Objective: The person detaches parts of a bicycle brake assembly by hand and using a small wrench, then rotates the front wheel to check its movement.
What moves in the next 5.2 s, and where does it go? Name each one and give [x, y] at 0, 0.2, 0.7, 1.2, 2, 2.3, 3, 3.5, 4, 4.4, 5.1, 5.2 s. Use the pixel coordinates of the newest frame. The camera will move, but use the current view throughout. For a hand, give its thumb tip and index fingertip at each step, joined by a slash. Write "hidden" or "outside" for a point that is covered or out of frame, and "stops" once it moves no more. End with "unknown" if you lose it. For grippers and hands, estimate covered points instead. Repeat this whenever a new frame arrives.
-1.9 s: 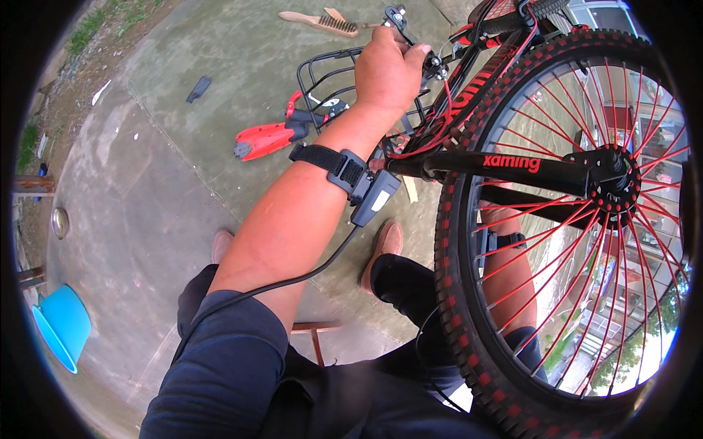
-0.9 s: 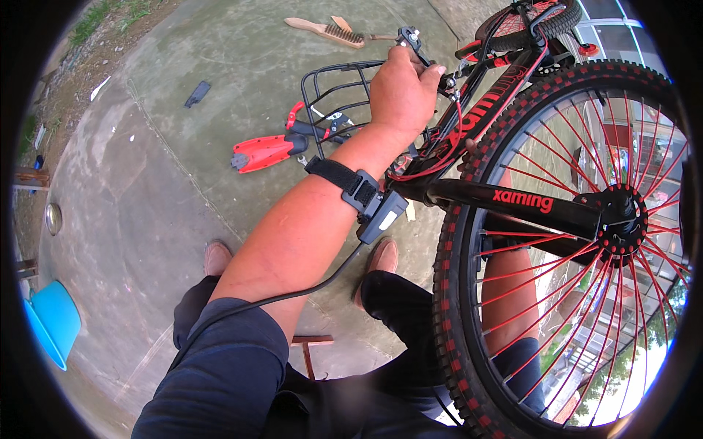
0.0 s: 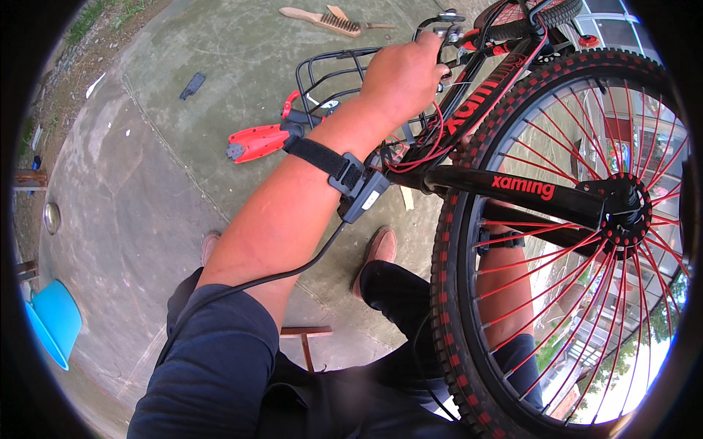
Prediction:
brake caliper with cable: [446, 42] [443, 32] [444, 35] [441, 38] [431, 38] [435, 41] [432, 43] [425, 64] [416, 67] [428, 59] [457, 56] [461, 56]
left hand: [442, 69]/[427, 51] [439, 58]/[424, 42] [436, 60]/[424, 39] [430, 64]/[421, 41] [426, 54]/[412, 39] [427, 57]/[414, 40] [423, 60]/[410, 45] [420, 59]/[409, 40] [415, 63]/[403, 48] [424, 66]/[415, 49] [444, 73]/[438, 57] [451, 74]/[445, 59]
right hand: [484, 158]/[478, 157] [486, 168]/[480, 166] [472, 210]/[469, 204] [379, 207]/[409, 178] [373, 182]/[417, 168] [377, 187]/[410, 163] [373, 175]/[385, 165] [370, 183]/[389, 171] [374, 174]/[393, 165] [377, 188]/[391, 174] [501, 214]/[490, 199] [498, 213]/[487, 199]

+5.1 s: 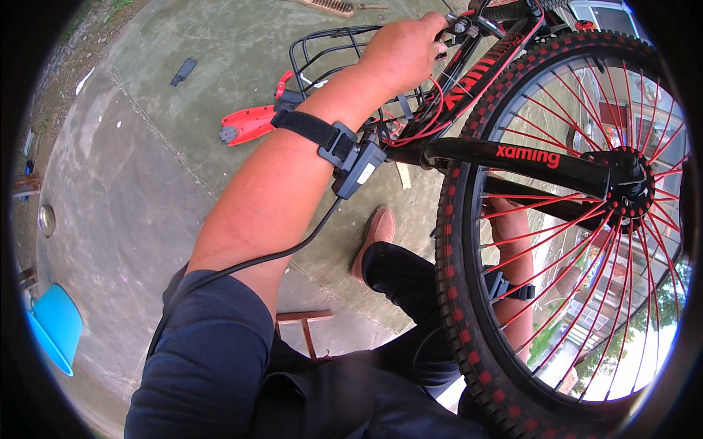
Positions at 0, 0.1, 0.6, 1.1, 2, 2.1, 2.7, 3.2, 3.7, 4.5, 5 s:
black and red bicycle: [500, 132] [500, 132] [502, 131] [495, 137] [494, 130] [496, 130] [488, 123] [491, 114] [468, 102] [472, 105] [480, 111]
brake caliper with cable: [455, 31] [459, 31] [452, 34] [442, 33] [436, 20] [434, 17] [421, 19] [418, 33] [417, 44] [409, 47] [397, 25]
left hand: [442, 47]/[436, 31] [449, 48]/[443, 34] [450, 45]/[445, 35] [447, 42]/[443, 36] [440, 29]/[427, 20] [437, 27]/[425, 19] [427, 33]/[414, 24] [429, 47]/[421, 38] [427, 60]/[421, 44] [418, 57]/[412, 45] [414, 50]/[402, 29]
right hand: [502, 188]/[490, 173] [499, 186]/[487, 173] [514, 204]/[504, 175] [530, 172]/[525, 190] [527, 170]/[521, 185] [526, 169]/[521, 185] [524, 171]/[509, 166] [508, 152]/[505, 160] [496, 135]/[495, 144] [498, 139]/[497, 149] [502, 147]/[500, 161]

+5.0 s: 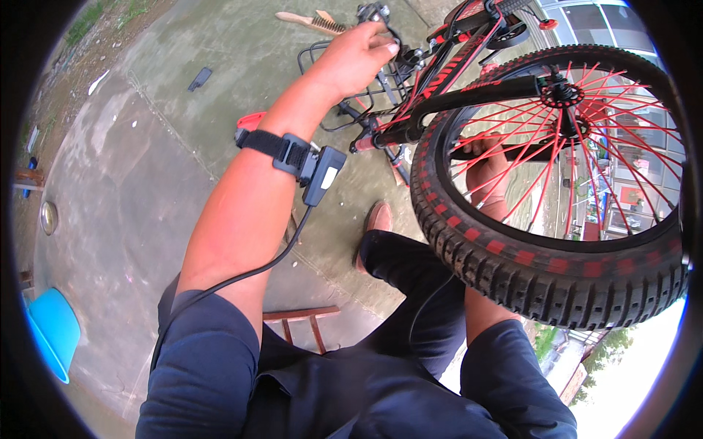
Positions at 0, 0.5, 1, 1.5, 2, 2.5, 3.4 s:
black and red bicycle: [461, 101] [471, 97] [480, 97] [478, 90] [495, 113] [477, 118] [489, 126]
brake caliper with cable: [382, 27] [352, 47] [350, 53] [352, 61] stops
left hand: [394, 48]/[385, 31] [370, 50]/[370, 47] [374, 65]/[346, 48] [427, 193]/[422, 181] [438, 190]/[452, 208] [456, 225]/[469, 236] [343, 151]/[339, 150]
right hand: [484, 133]/[483, 146] [478, 132]/[479, 144] [490, 139]/[479, 133] [564, 187]/[552, 164] unknown

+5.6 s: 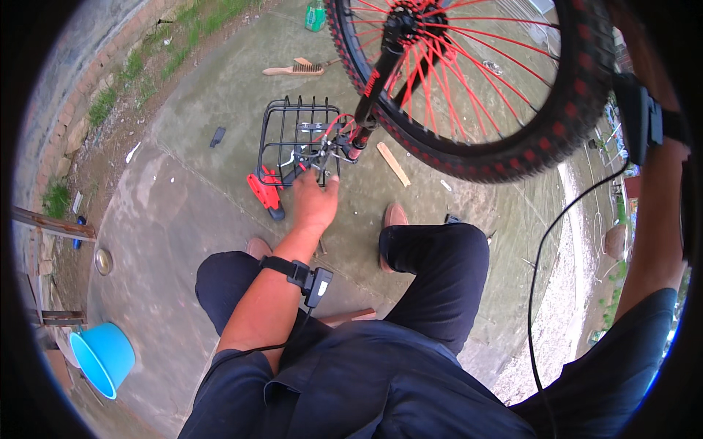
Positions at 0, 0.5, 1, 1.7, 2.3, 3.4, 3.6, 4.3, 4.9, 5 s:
black and red bicycle: [384, 66] outside [459, 29] [453, 22] [413, 23] [392, 37] [393, 41] [396, 36] [393, 50] [393, 50]
brake caliper with cable: [311, 162] [318, 132] hidden hidden hidden hidden hidden hidden hidden hidden
left hand: [332, 178]/[317, 172] [288, 114]/[274, 108] unknown

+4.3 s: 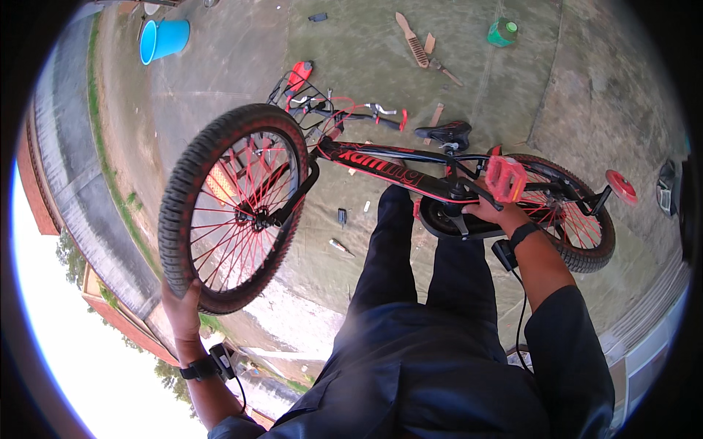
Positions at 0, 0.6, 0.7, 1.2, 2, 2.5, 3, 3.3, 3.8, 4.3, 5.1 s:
black and red bicycle: [384, 168] [377, 165] [375, 165] [374, 162] [369, 165] [370, 166] [364, 166] [371, 171] stops
left hand: [195, 283]/[184, 271] [200, 287]/[209, 283] [199, 285]/[208, 280] [200, 280]/[208, 271] [192, 277]/[205, 258] [197, 282]/[209, 260] [197, 284]/[213, 262] [213, 285]/[231, 265] [291, 306]/[290, 294] [293, 327]/[291, 318] [228, 292]/[231, 285]
right hand: [466, 212]/[467, 177] [464, 213]/[460, 181] [464, 210]/[460, 179] [464, 206]/[462, 176] [463, 203]/[465, 179] [464, 202]/[470, 181] [469, 205]/[476, 185] [451, 244]/[463, 228] [381, 317]/[388, 306] [366, 334]/[370, 330] [265, 309]/[271, 306]

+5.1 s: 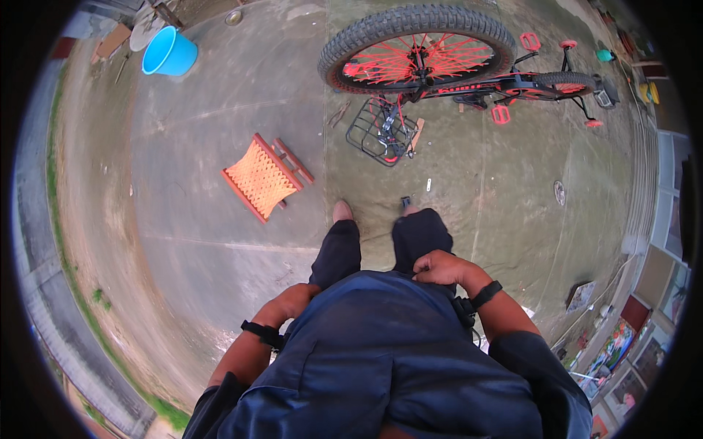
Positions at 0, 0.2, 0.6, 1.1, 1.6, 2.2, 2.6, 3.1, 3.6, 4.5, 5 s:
black and red bicycle: [467, 87] [467, 87] [467, 87] [467, 87] [467, 87] [404, 64] [400, 66] [396, 65] [404, 64] [425, 95] [485, 108]
black wire basket: [381, 132] [381, 132] [381, 132] [381, 132] [380, 126] [375, 127] [366, 118] [364, 114] [364, 113] [348, 103] [348, 103]
left hand: [321, 307]/[319, 299] [305, 291]/[305, 283] [290, 251]/[292, 244] [275, 145]/[271, 140] [322, 99]/[337, 84] [345, 93]/[354, 78] [345, 96]/[354, 80] [346, 96]/[356, 80] [347, 95]/[355, 82] [337, 76]/[344, 57] [332, 67]/[338, 55]
right hand: [416, 280]/[417, 277] [401, 273]/[400, 271] [388, 251]/[383, 252] [328, 203]/[325, 204] [376, 153]/[394, 165] [382, 140]/[378, 147] [362, 122]/[355, 126] [355, 109]/[346, 111] [353, 111]/[349, 116] [372, 127]/[389, 128] [390, 128]/[400, 132]

